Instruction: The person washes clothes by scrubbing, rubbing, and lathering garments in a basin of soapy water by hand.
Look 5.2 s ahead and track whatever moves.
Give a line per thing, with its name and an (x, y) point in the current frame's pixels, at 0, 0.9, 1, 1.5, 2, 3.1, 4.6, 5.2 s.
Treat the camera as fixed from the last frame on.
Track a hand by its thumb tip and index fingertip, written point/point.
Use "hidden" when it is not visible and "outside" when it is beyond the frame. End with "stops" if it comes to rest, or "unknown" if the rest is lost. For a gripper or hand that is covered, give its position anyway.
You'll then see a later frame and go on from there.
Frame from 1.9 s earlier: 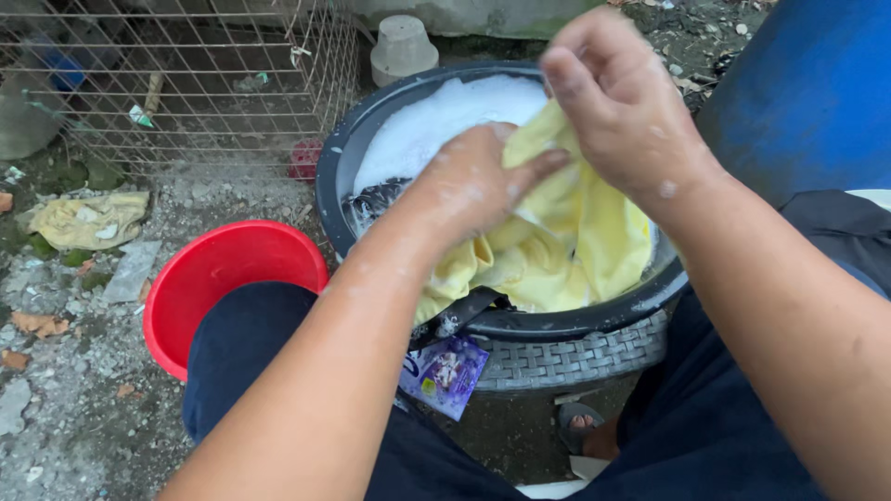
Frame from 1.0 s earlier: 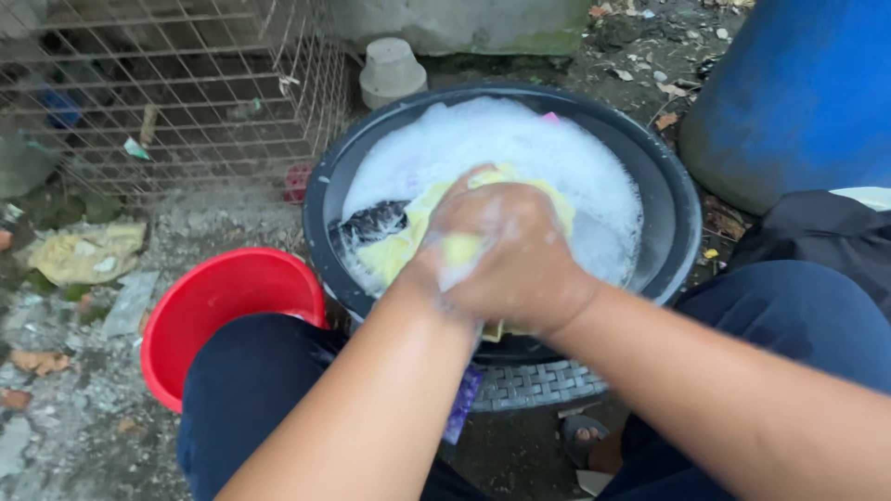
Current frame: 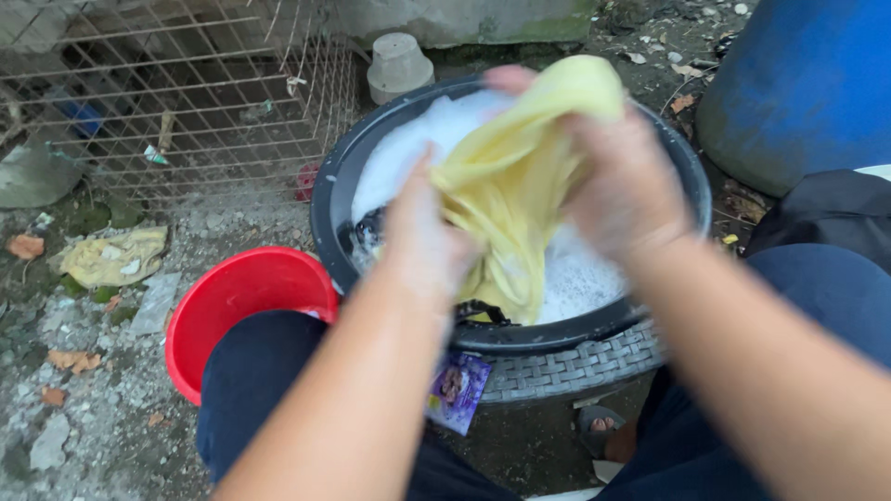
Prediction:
pale yellow shirt with black trim: (512, 195) (551, 169) (518, 239) (517, 254) (508, 226) (467, 211) (478, 213) (481, 250)
left hand: (434, 146)/(471, 136) (486, 4)/(462, 26) (472, 70)/(453, 77) (492, 210)/(490, 193) (422, 163)/(455, 153) (387, 83)/(421, 82) (341, 69)/(395, 79) (438, 150)/(491, 149)

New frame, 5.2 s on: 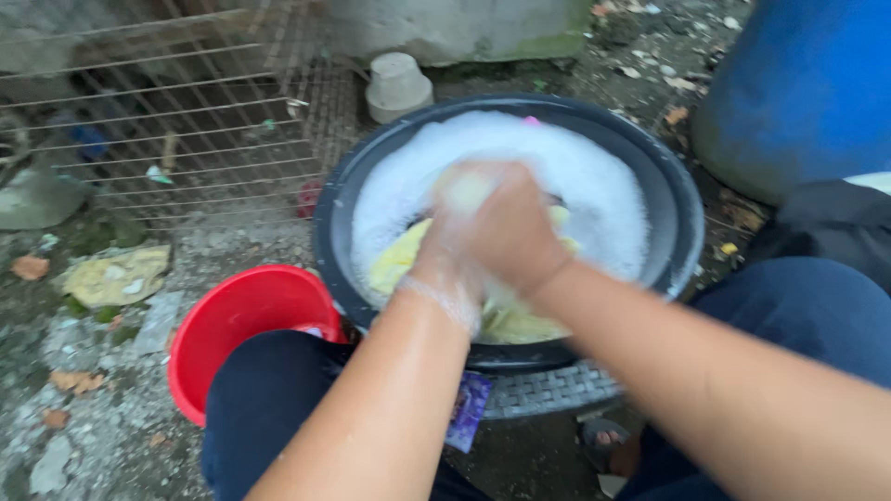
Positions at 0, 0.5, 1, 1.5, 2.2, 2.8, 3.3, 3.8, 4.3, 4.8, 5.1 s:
pale yellow shirt with black trim: (480, 264) (531, 232) (484, 268) (526, 267) (563, 202) (537, 261) (506, 213) (513, 241) (484, 226) (493, 240) (510, 281)
left hand: (436, 166)/(489, 164) (510, 137)/(477, 137) (467, 117)/(504, 125) (464, 160)/(484, 178) (493, 161)/(489, 150) (494, 151)/(529, 142) (409, 125)/(367, 113) (455, 217)/(444, 213) (355, 155)/(419, 149) (464, 167)/(498, 163) (446, 191)/(481, 184)
right hand: (456, 197)/(461, 187) (579, 70)/(597, 135) (480, 129)/(494, 124) (502, 150)/(508, 164) outside (478, 147)/(483, 155) (598, 63)/(618, 27) (592, 121)/(595, 76) (543, 129)/(514, 128) (435, 209)/(438, 203) (485, 187)/(489, 191)

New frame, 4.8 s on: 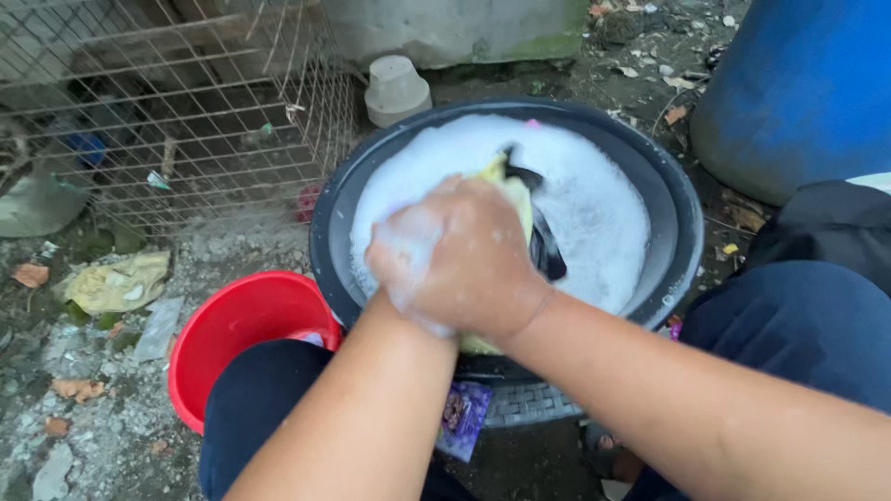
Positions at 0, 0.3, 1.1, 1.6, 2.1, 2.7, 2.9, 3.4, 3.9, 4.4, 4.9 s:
pale yellow shirt with black trim: (487, 244) (505, 285) (493, 242) (478, 254) (511, 268) (536, 275) (522, 293) (517, 283) (526, 286) stops
left hand: (457, 170)/(492, 165) (438, 195)/(473, 188) (377, 153)/(420, 155) (372, 142)/(370, 188) (522, 227)/(506, 218) (468, 205)/(517, 209) (513, 212)/(549, 227) (486, 213)/(507, 226) (476, 210)/(507, 220) stops
right hand: (427, 214)/(431, 207) (478, 191)/(482, 194) (585, 110)/(562, 131) (547, 188)/(547, 176) (571, 158)/(571, 166) (453, 212)/(471, 237) (475, 199)/(486, 223) (516, 183)/(516, 206) (534, 180)/(537, 210) (531, 190)/(533, 211) (530, 193)/(534, 213)

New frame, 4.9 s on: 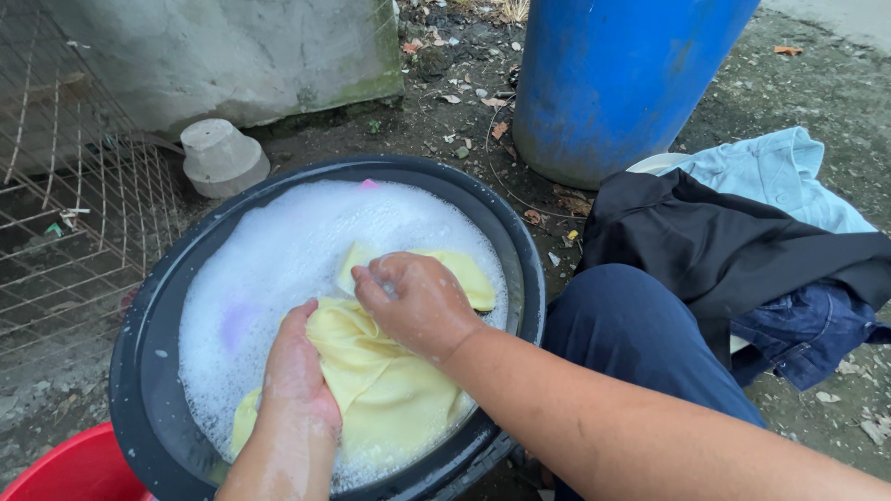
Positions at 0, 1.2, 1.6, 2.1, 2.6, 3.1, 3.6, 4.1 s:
pale yellow shirt with black trim: (383, 373) (382, 373) (423, 334) (381, 342) (403, 324) (385, 370) (423, 347) (408, 361)
left hand: (315, 301)/(354, 299) (317, 305)/(354, 301) (320, 294)/(353, 296) (340, 280)/(340, 267) (331, 291)/(372, 287) (357, 295)/(395, 303) (360, 304)/(346, 295) (355, 318)/(361, 315)
right hand: (356, 276)/(370, 291) (357, 281)/(368, 293) (280, 382)/(280, 314) (368, 195)/(332, 179) (246, 346)/(256, 342) (383, 283)/(383, 282) (486, 181)/(482, 225) (458, 211)/(460, 244)

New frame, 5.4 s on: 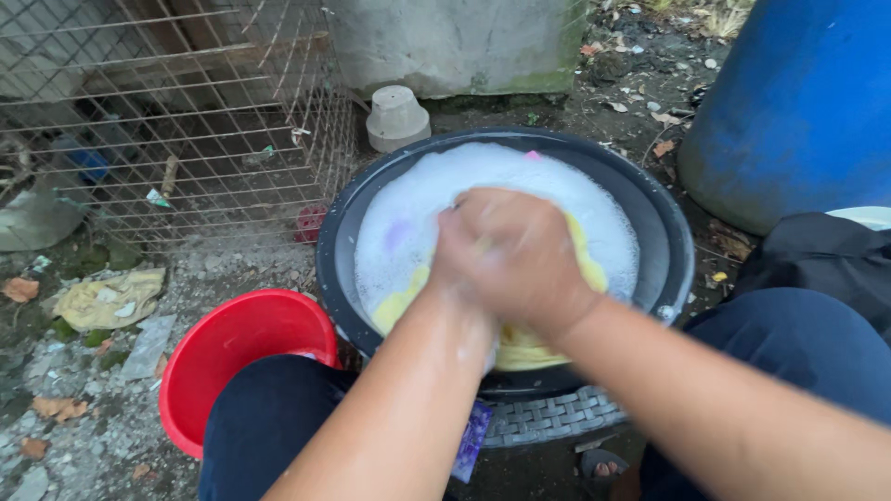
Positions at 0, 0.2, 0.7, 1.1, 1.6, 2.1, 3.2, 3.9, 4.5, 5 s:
pale yellow shirt with black trim: (508, 299) (537, 308) (524, 295) (548, 256) (553, 271) (566, 255) (507, 304) (497, 237) (536, 272) (516, 253)
left hand: (492, 173)/(522, 171) (507, 185)/(527, 186) (500, 132)/(487, 153) (495, 185)/(525, 188) (463, 195)/(503, 184) (572, 171)/(541, 145) (470, 197)/(519, 185) (450, 40)/(473, 58) (505, 164)/(531, 164) (445, 168)/(421, 155)
right hand: (465, 209)/(481, 219) (493, 173)/(498, 191) (510, 204)/(504, 199) (612, 83)/(588, 98) (434, 252)/(435, 245) (582, 40)/(587, 73) (460, 258)/(459, 251) (528, 218)/(529, 205) (485, 161)/(499, 147) (575, 112)/(552, 159)

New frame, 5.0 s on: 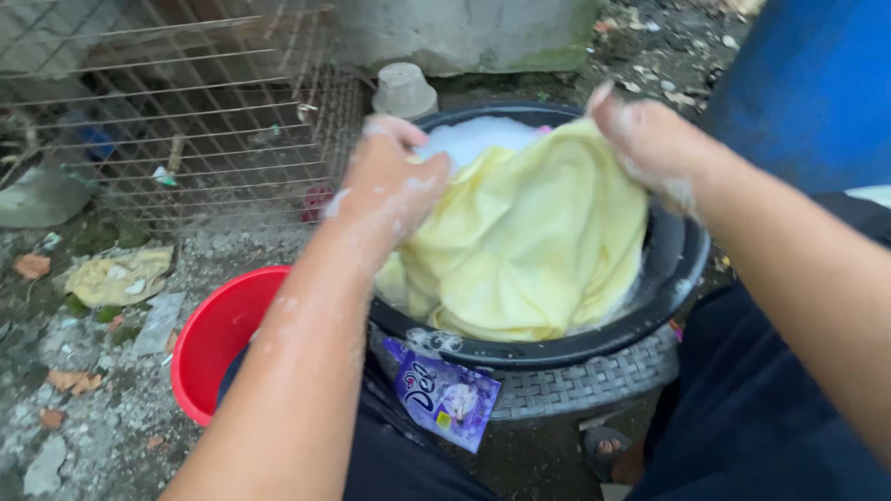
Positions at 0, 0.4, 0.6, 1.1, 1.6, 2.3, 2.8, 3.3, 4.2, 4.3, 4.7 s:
pale yellow shirt with black trim: (522, 237) (510, 233) (511, 240) (537, 269) (518, 234) (516, 217) (566, 188) (547, 267) (536, 230) (512, 272) (560, 262)
left hand: (451, 148)/(427, 135) (524, 92)/(515, 132) (430, 88)/(474, 117) (520, 146)/(550, 151) (439, 107)/(405, 101) (485, 131)/(487, 131) (526, 126)/(552, 107) (554, 153)/(575, 145) (463, 119)/(499, 135) (484, 122)/(521, 131) (506, 129)/(547, 127)
right hand: (585, 93)/(559, 142) (524, 119)/(520, 107) (576, 174)/(573, 157) (492, 112)/(507, 132) (606, 70)/(622, 50) (602, 112)/(572, 139) (721, 50)/(654, 67) (534, 125)/(544, 137) (587, 113)/(545, 117) (488, 161)/(495, 161) (448, 227)/(451, 216)

